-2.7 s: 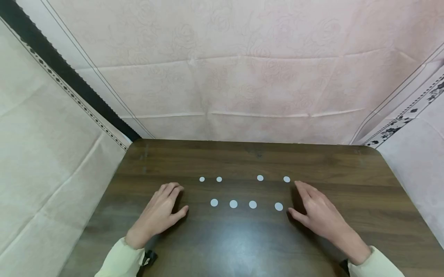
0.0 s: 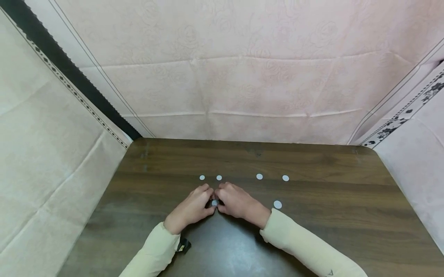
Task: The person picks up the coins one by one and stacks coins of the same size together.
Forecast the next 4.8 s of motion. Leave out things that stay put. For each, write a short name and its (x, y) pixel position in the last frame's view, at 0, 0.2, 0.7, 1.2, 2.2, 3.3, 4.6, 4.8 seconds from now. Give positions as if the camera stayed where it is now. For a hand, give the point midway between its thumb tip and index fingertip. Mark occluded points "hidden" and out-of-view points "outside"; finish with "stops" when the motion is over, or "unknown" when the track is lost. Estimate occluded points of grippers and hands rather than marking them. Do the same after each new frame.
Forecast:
large silver coin: (214, 203) (215, 205) (217, 211) stops
left hand: (211, 204) (213, 206) (214, 212) stops
right hand: (218, 205) (218, 207) (220, 213) (222, 210) (231, 204) (235, 206) (232, 203) (231, 203)

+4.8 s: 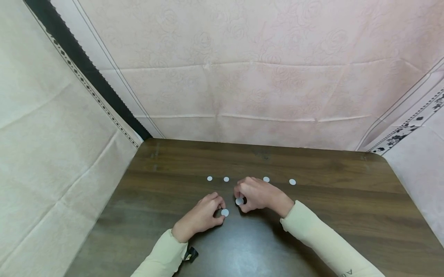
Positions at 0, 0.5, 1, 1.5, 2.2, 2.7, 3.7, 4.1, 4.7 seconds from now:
large silver coin: (239, 202) (236, 204) (232, 209) (228, 211) (225, 212) stops
right hand: (238, 203) (235, 206) (232, 212) (228, 214) stops

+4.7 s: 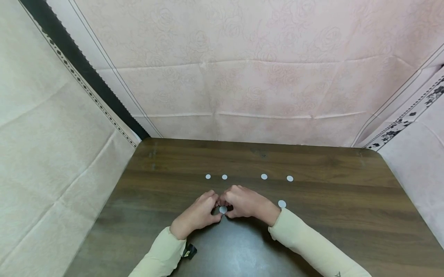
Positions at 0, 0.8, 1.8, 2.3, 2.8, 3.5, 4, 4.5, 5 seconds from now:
large silver coin: hidden hidden (256, 202) (256, 200) (250, 203) (242, 210) stops
left hand: (218, 211) (218, 211) (219, 211) (219, 211) (219, 211) (218, 211) (218, 212) (226, 210) (232, 210)
right hand: (223, 211) (246, 200) (261, 202) (259, 201) (251, 204) (244, 213) stops

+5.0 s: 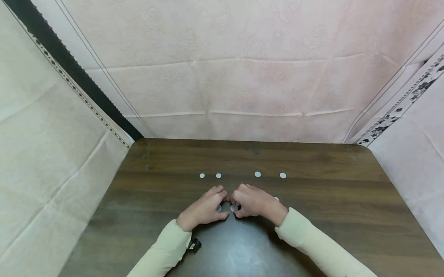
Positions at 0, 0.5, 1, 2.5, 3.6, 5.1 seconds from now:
large silver coin: (219, 208) (226, 208) (234, 208) stops
large silver coin: (276, 200) (276, 200) (276, 200) (276, 200) (274, 198) (254, 200)
right hand: (237, 210) (236, 211) (236, 209) (277, 201) (274, 199) (254, 202)

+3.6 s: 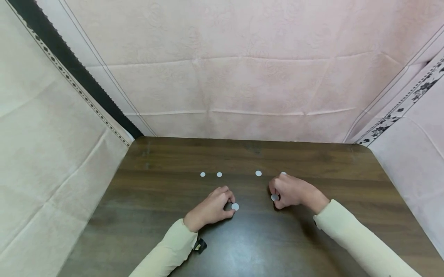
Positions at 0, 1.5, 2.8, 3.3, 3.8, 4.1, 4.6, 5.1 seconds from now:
large silver coin: (275, 198) (256, 199) (237, 207) stops
right hand: (276, 198) (255, 201) (239, 210) (239, 210) (237, 210) (237, 209) (239, 206) (251, 190)

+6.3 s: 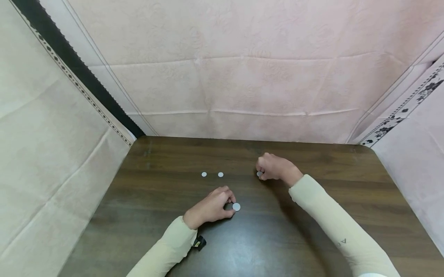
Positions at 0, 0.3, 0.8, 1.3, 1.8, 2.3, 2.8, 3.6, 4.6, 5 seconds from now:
large silver coin: (237, 207) (236, 207) (236, 207) (237, 206) (237, 207) (236, 206) (237, 206) (237, 207) (255, 208) (255, 207)
medium silver coin: (259, 174) (260, 175) (260, 174) (261, 181) (261, 195) (259, 205) (257, 208) (255, 208) hidden hidden
left hand: (232, 208) (232, 208) (233, 208) (233, 208) (233, 208) (233, 208) (233, 208) (240, 207) (249, 209) (251, 210)
right hand: (262, 174) (262, 174) (262, 176) (262, 183) (262, 196) (261, 205) (259, 208) stops

